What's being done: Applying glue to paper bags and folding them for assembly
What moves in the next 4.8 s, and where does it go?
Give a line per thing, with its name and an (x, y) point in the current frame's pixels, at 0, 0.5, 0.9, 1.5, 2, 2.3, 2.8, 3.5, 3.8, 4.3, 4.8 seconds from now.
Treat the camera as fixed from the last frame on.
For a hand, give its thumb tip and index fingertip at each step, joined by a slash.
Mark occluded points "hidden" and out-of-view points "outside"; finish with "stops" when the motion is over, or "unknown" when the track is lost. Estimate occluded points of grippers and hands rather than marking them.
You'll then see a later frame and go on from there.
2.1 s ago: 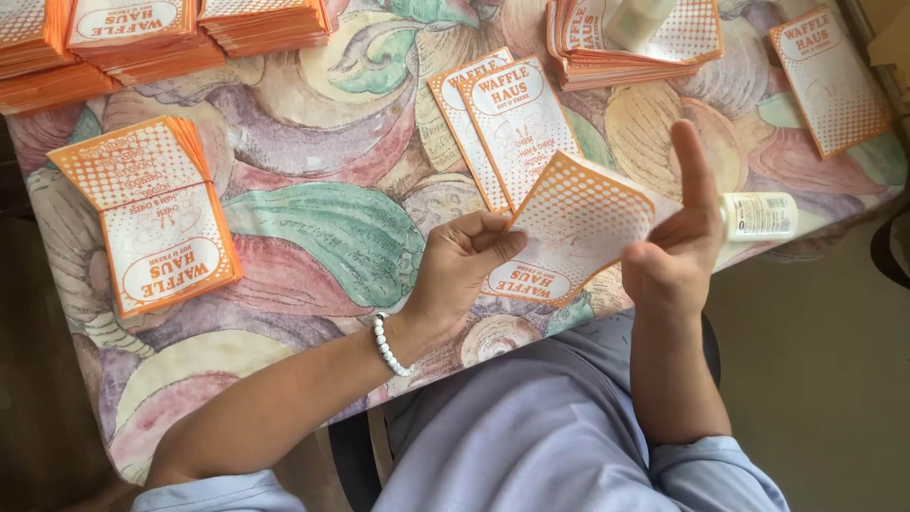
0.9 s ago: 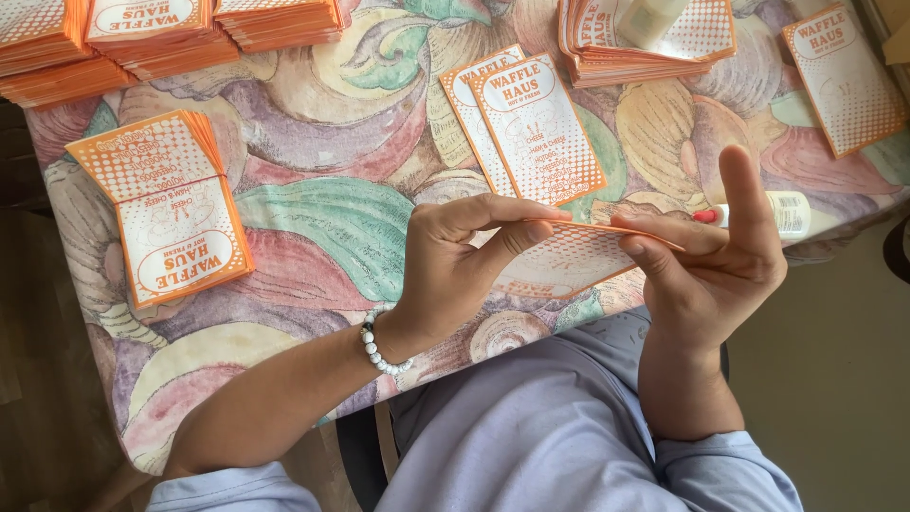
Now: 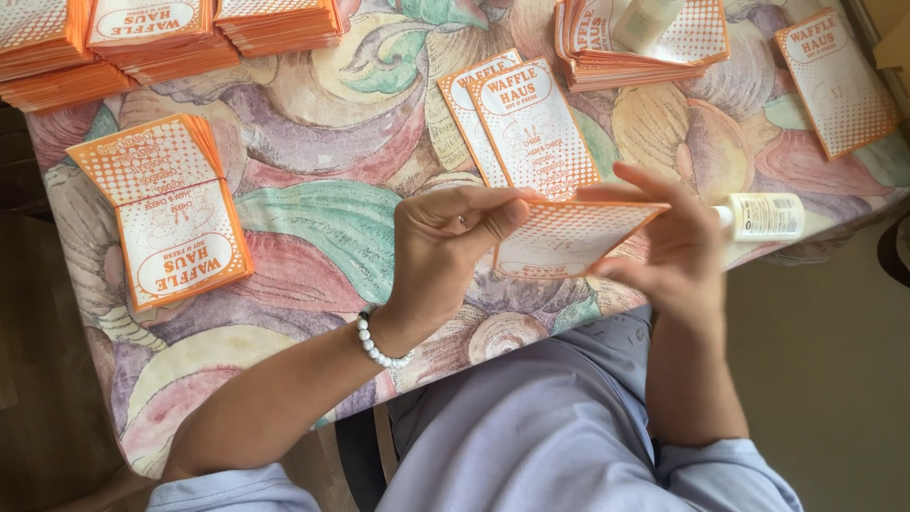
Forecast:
orange and white Waffle Haus paper bag: (569, 238) (571, 244) (589, 220) (590, 229) (573, 214) (558, 215) (565, 210) (558, 219) (575, 165) (823, 55) (830, 96)
left hand: (527, 213)/(526, 195) (544, 206)/(541, 202) (531, 194)/(526, 171) (516, 182)/(514, 179) (506, 186)/(504, 183) (510, 186)/(512, 181) (502, 188)/(500, 180) (497, 191)/(496, 186) (474, 170)/(474, 161) (520, 199)/(519, 157) (527, 206)/(533, 165)
right hand: (594, 276)/(623, 166) (598, 270)/(610, 182) (654, 216)/(710, 158) (673, 196)/(737, 149) (653, 179)/(669, 149) (525, 187)/(520, 183) (653, 179)/(655, 179) (587, 198)/(592, 194) (679, 234)/(667, 192) (814, 106)/(857, 33) (555, 182)/(601, 146)

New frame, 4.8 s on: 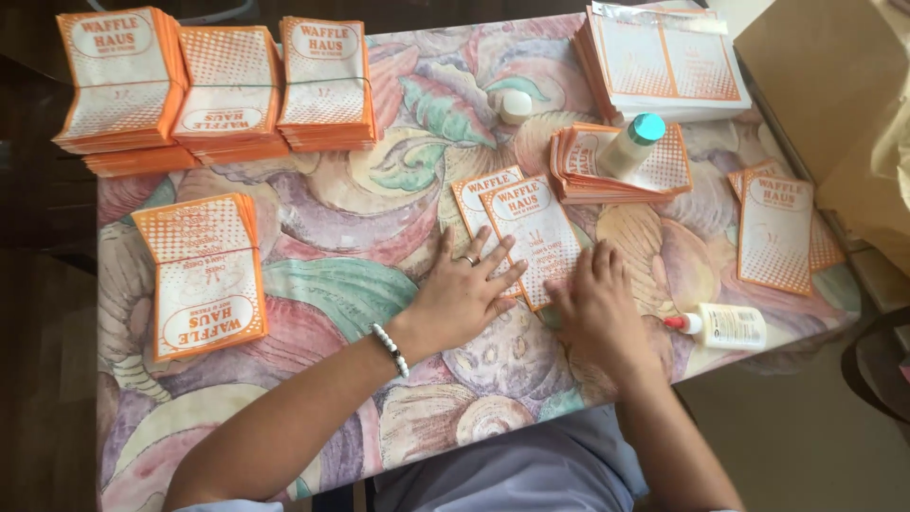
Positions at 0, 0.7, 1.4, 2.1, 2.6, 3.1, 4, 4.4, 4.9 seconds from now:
orange and white Waffle Haus paper bag: (535, 240) (539, 254) (524, 273) stops
white glue bottle with red nozzle: (725, 326) (725, 326) (708, 324) (815, 318) (711, 325) (556, 359) (602, 340) (580, 350) (602, 339)
left hand: (518, 301)/(526, 265) (483, 270)/(499, 270) (506, 325)/(533, 287) (506, 315)/(533, 295) (509, 328)/(539, 300) (492, 353)/(533, 316) stops
right hand: (544, 281)/(585, 253) (523, 346)/(562, 253) (706, 351)/(695, 291) (794, 321)/(824, 301) (745, 322)/(702, 298) (529, 360)/(545, 336) (581, 331)/(593, 319) (559, 345)/(572, 333) (583, 321)/(603, 323)

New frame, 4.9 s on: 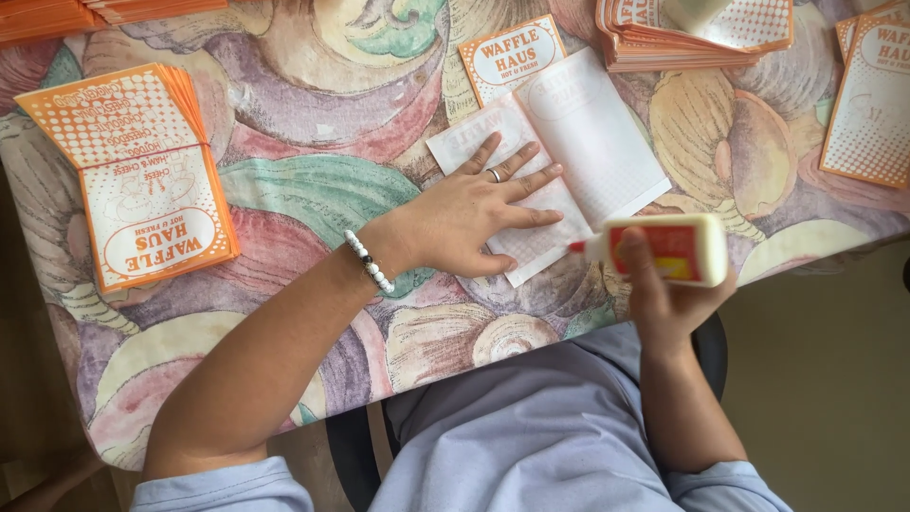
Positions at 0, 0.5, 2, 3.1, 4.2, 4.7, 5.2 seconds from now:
orange and white Waffle Haus paper bag: (552, 165) (552, 165) (577, 171) (576, 173) (576, 173) (576, 173) (582, 195)
white glue bottle with red nozzle: (661, 250) (704, 225) (670, 291) (761, 261) (812, 235) (830, 223) (849, 229)
left hand: (510, 265)/(560, 219) (515, 265)/(562, 218) (567, 272)/(595, 219) (564, 272)/(597, 219) (564, 272)/(593, 220) (556, 273)/(588, 226) (538, 266)/(576, 267)
right hand: (630, 227)/(653, 228) (683, 203)/(693, 205) (612, 274)/(630, 273) (704, 234)/(716, 245) (760, 211)/(765, 237) (794, 213)/(791, 223) (634, 213)/(675, 152)

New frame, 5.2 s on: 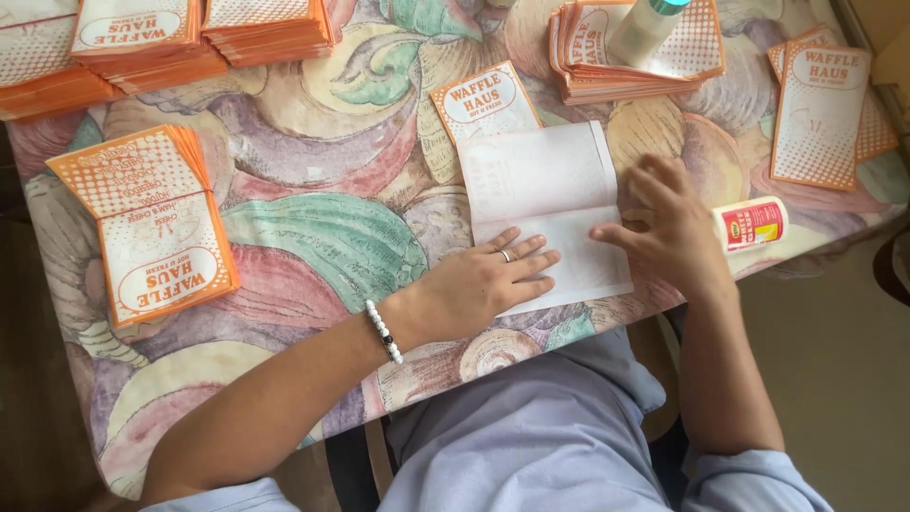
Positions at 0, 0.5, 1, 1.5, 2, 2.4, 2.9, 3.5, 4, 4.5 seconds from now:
orange and white Waffle Haus paper bag: (546, 216) (561, 244) (540, 311) (566, 243) (557, 245) (549, 257) (549, 253) (555, 237) (569, 230) (565, 230)
left hand: (514, 284)/(551, 282) (536, 343)/(536, 328) (543, 269)/(540, 251) (528, 236)/(515, 229) (528, 229)/(532, 212) (525, 230)/(526, 221) (519, 233)/(524, 218) (512, 217)/(492, 193) (498, 198)/(497, 193) (494, 198)/(500, 189)
right hand: (601, 230)/(632, 172) (599, 241)/(604, 226) (563, 286)/(567, 281) (656, 245)/(641, 125) (591, 244)/(658, 155) (601, 235)/(643, 183) (586, 242)/(597, 220) (604, 276)/(620, 183) (653, 227)/(714, 170) (649, 215)/(698, 164)

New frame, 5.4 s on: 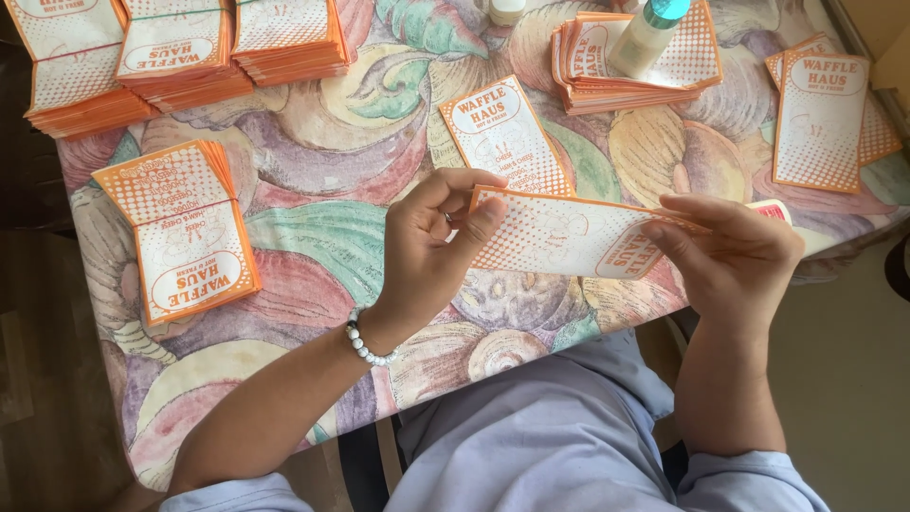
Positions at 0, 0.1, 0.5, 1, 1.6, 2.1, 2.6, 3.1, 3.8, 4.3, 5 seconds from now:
orange and white Waffle Haus paper bag: (569, 235) (570, 233) (575, 233) (577, 231) (562, 210) (678, 135) (823, 103) (818, 118) stops
orange and white Waffle Haus paper bag: (505, 141) (505, 141) (505, 141) (505, 141) (505, 141) (505, 141) (517, 159) (527, 174) (520, 185) (526, 198) (523, 195)
left hand: (500, 205)/(501, 192) (512, 217)/(503, 191) (500, 207)/(499, 203) (516, 223)/(519, 213) (482, 185)/(481, 169) (517, 211)/(520, 195) (516, 239)/(513, 204) (516, 244)/(526, 215) (485, 188)/(423, 131) (488, 253)/(525, 221) (505, 281)/(542, 229)
right hand: (646, 225)/(672, 201) (647, 225)/(673, 203) (666, 226)/(701, 196) (581, 238)/(617, 171) (727, 179)/(712, 189) (683, 168)/(736, 116) (757, 130)/(802, 88) (539, 220)/(573, 183) (509, 287)/(511, 224) (649, 235)/(676, 192) (780, 225)/(779, 227)

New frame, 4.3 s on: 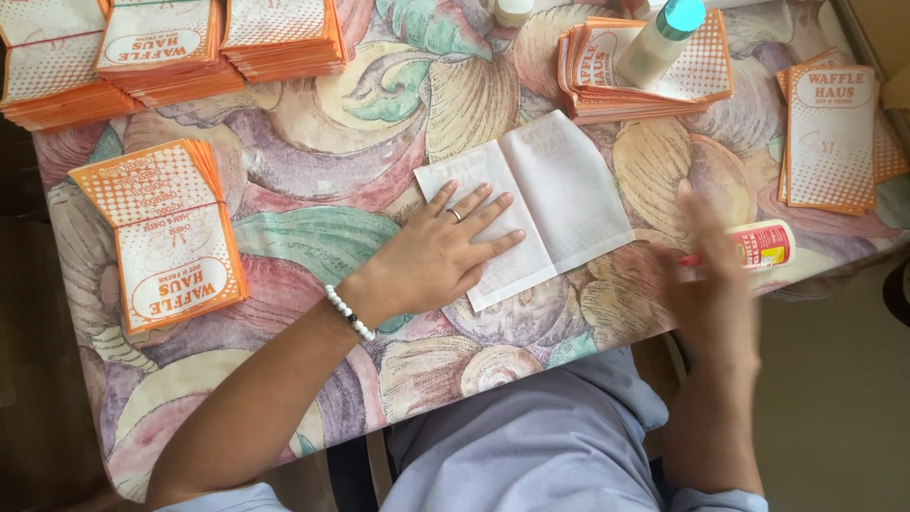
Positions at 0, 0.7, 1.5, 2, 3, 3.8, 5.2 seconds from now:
orange and white Waffle Haus paper bag: (526, 209) (523, 205) (523, 205) (523, 205) (523, 205) (523, 205) (558, 208)
white glue bottle with red nozzle: (755, 247) (785, 251) (579, 285) (578, 286) (597, 267) (599, 264) (757, 275)
left hand: (485, 264)/(524, 232) (502, 293)/(541, 241) (503, 304)/(543, 253) (503, 304)/(543, 254) (500, 306)/(541, 252) (500, 305)/(541, 252) (540, 299)/(567, 269)
right hand: (651, 252)/(681, 209) (786, 249)/(785, 250) (569, 275)/(598, 277) (573, 274)/(608, 265) (601, 250)/(624, 254) (604, 249)/(625, 256) (727, 261)/(735, 271)

